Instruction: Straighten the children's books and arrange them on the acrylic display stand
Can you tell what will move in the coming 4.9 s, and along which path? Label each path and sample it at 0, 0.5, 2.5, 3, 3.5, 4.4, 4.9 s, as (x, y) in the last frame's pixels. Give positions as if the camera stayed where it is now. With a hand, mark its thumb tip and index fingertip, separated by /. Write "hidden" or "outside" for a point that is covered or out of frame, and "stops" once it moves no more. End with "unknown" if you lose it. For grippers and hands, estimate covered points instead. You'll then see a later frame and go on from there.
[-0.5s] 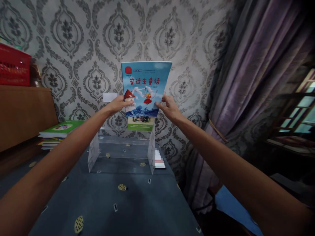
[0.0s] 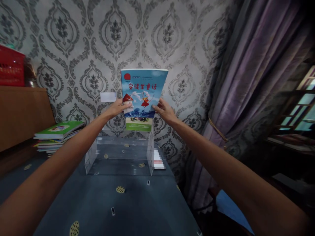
blue fairy-tale book: (142, 94) (140, 97) (140, 110) stops
right hand: (151, 106)/(151, 103) (150, 108)/(149, 106) (151, 110)/(149, 111) (152, 106)/(149, 107) (158, 120)/(153, 119) (84, 225)/(79, 221) (84, 225)/(79, 223)

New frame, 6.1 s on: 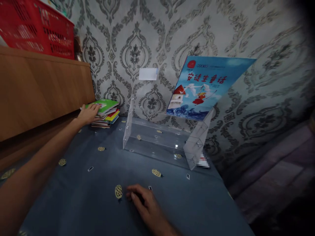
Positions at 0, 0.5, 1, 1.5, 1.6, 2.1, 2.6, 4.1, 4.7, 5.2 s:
bright green Journey to the West book: (101, 106) (98, 109) (95, 136) (94, 149) (95, 149) (94, 153) (92, 169) (136, 216) stops
left hand: (100, 116)/(100, 107) (95, 117)/(99, 113) (96, 152)/(98, 146) (100, 137)/(99, 132) (100, 136)/(100, 133) (98, 138)/(99, 135) (99, 149)/(100, 144) (122, 159)/(125, 155) (160, 187)/(164, 181) (151, 179)/(155, 175)
right hand: (131, 193)/(124, 191) (130, 193)/(124, 192) (130, 193)/(124, 192) (129, 194)/(123, 193) (130, 195)/(123, 194) (130, 193)/(123, 190) (134, 190)/(127, 188) (166, 180)/(161, 172) (165, 181)/(158, 174) (164, 182)/(157, 174)

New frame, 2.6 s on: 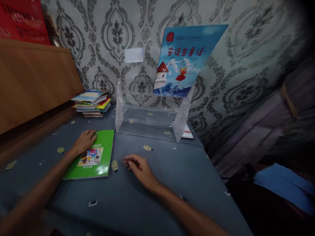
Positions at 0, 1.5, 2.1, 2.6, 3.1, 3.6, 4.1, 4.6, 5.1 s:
bright green Journey to the West book: (92, 153) (132, 180) (132, 180) (132, 180) (132, 180) (133, 178) (126, 176) stops
left hand: (95, 136)/(96, 132) (117, 140)/(119, 137) (150, 156)/(154, 152) (143, 152)/(146, 149) (139, 148)/(142, 146) (158, 205)/(160, 188) (147, 177)/(150, 174) (135, 149)/(135, 144) (151, 163)/(155, 157)
right hand: (128, 161)/(122, 160) (155, 152)/(151, 146) (155, 152)/(149, 148) (154, 152)/(148, 148) (155, 152)/(150, 148) (156, 151)/(152, 148) (156, 151)/(151, 147) (155, 151)/(150, 147) (157, 149)/(152, 145)

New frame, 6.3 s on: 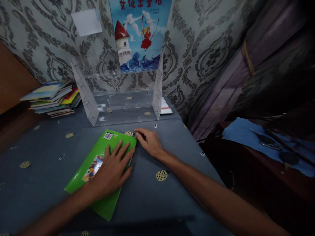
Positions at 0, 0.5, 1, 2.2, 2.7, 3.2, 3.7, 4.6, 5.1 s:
bright green Journey to the West book: (104, 170) (103, 161) (103, 161) (101, 161) (100, 161) (100, 161) (100, 162) (103, 162) (110, 170)
left hand: (130, 166)/(136, 151) (129, 151)/(131, 140) (129, 147)/(132, 137) (112, 179)/(120, 171) (101, 208)/(114, 197) (89, 216)/(102, 203) (63, 201)/(76, 190) (77, 165)/(83, 159) (83, 172)/(88, 162)
right hand: (136, 134)/(131, 131) (136, 135)/(130, 132) (135, 136)/(128, 134) (119, 160)/(117, 159) (111, 182)/(108, 179) (105, 201)/(101, 199) (105, 202)/(100, 202) (124, 152)/(119, 145) (125, 153)/(118, 146)

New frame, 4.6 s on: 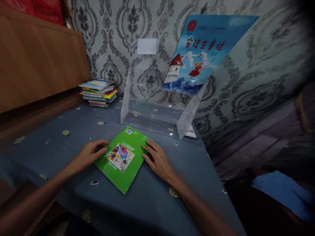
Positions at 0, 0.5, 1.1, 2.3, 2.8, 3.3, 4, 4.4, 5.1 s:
bright green Journey to the West book: (123, 155) (127, 165) (128, 157) (122, 133) (129, 142) (134, 150) (131, 157) (134, 162) (136, 161)
left hand: (108, 148)/(110, 146) (114, 154)/(115, 149) (116, 147)/(119, 140) (102, 123)/(102, 122) (114, 115)/(115, 122) (129, 122)/(126, 127) (128, 127)/(129, 126) (144, 131)/(146, 132) (135, 135)/(138, 134)
right hand: (144, 154)/(141, 146) (145, 156)/(139, 147) (147, 155)/(143, 142) (149, 124)/(150, 124) (158, 127)/(156, 134) (159, 141)/(159, 144) (152, 150)/(160, 158) (149, 159)/(159, 168) (156, 144)/(157, 154)

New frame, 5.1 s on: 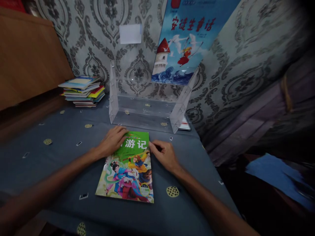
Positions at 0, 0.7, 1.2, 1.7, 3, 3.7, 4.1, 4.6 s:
bright green Journey to the West book: (129, 163) (129, 164) (129, 164) (127, 162) (128, 152) stops
left hand: (126, 136)/(130, 133) (117, 135)/(121, 133) (126, 138)/(130, 136) (145, 150)/(149, 146) (144, 186)/(150, 160) (143, 182)/(148, 167) (139, 187)/(147, 178) (112, 186)/(127, 177)
right hand: (148, 143)/(151, 153) (136, 145)/(132, 137) (147, 137)/(141, 134) (148, 138)/(140, 133) (146, 138)/(141, 134) (144, 141)/(139, 137) stops

